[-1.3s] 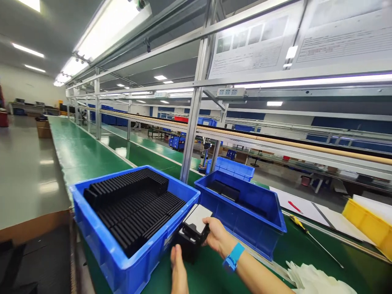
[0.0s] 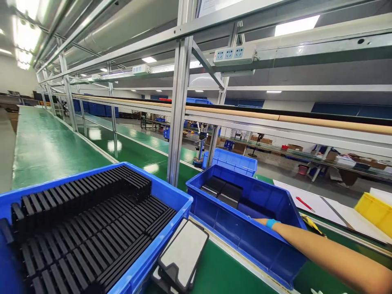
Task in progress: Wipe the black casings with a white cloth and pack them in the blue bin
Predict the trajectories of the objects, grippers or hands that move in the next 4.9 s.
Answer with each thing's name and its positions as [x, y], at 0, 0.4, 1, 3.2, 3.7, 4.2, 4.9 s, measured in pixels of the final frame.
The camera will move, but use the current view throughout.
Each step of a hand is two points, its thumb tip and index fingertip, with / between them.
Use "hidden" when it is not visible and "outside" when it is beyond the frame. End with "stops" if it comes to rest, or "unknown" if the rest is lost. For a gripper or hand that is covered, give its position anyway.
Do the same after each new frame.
right hand: [248, 208]/[247, 211] [246, 196]/[245, 198] outside unknown

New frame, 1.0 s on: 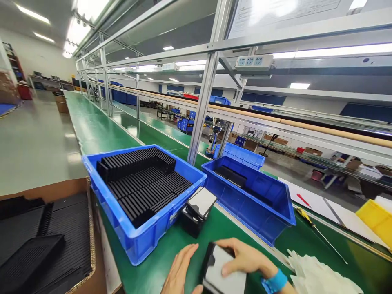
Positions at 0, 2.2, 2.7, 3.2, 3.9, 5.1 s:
black casing with white face: [224, 271] outside outside outside [195, 288] outside
black slotted casing: hidden hidden [180, 279] [181, 259] [180, 271] [180, 271]
right hand: [221, 271]/[213, 251] outside outside unknown

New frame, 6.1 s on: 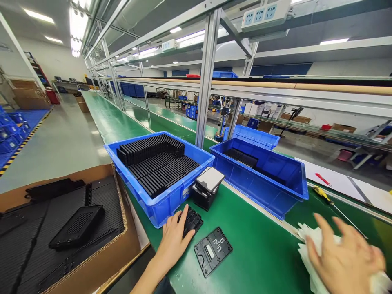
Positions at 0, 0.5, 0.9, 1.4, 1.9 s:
black casing with white face: [214, 251] [221, 242] [221, 272] [222, 274] [212, 269]
black slotted casing: [189, 222] [185, 229] stops
left hand: [190, 227]/[186, 206] [227, 252]/[224, 225] [217, 246]/[227, 241] [216, 248]/[233, 262] [209, 240]/[221, 246]
right hand: [307, 234]/[313, 217] [241, 233]/[237, 228] [231, 245]/[226, 243] [234, 247]/[229, 244] [225, 239]/[220, 238]

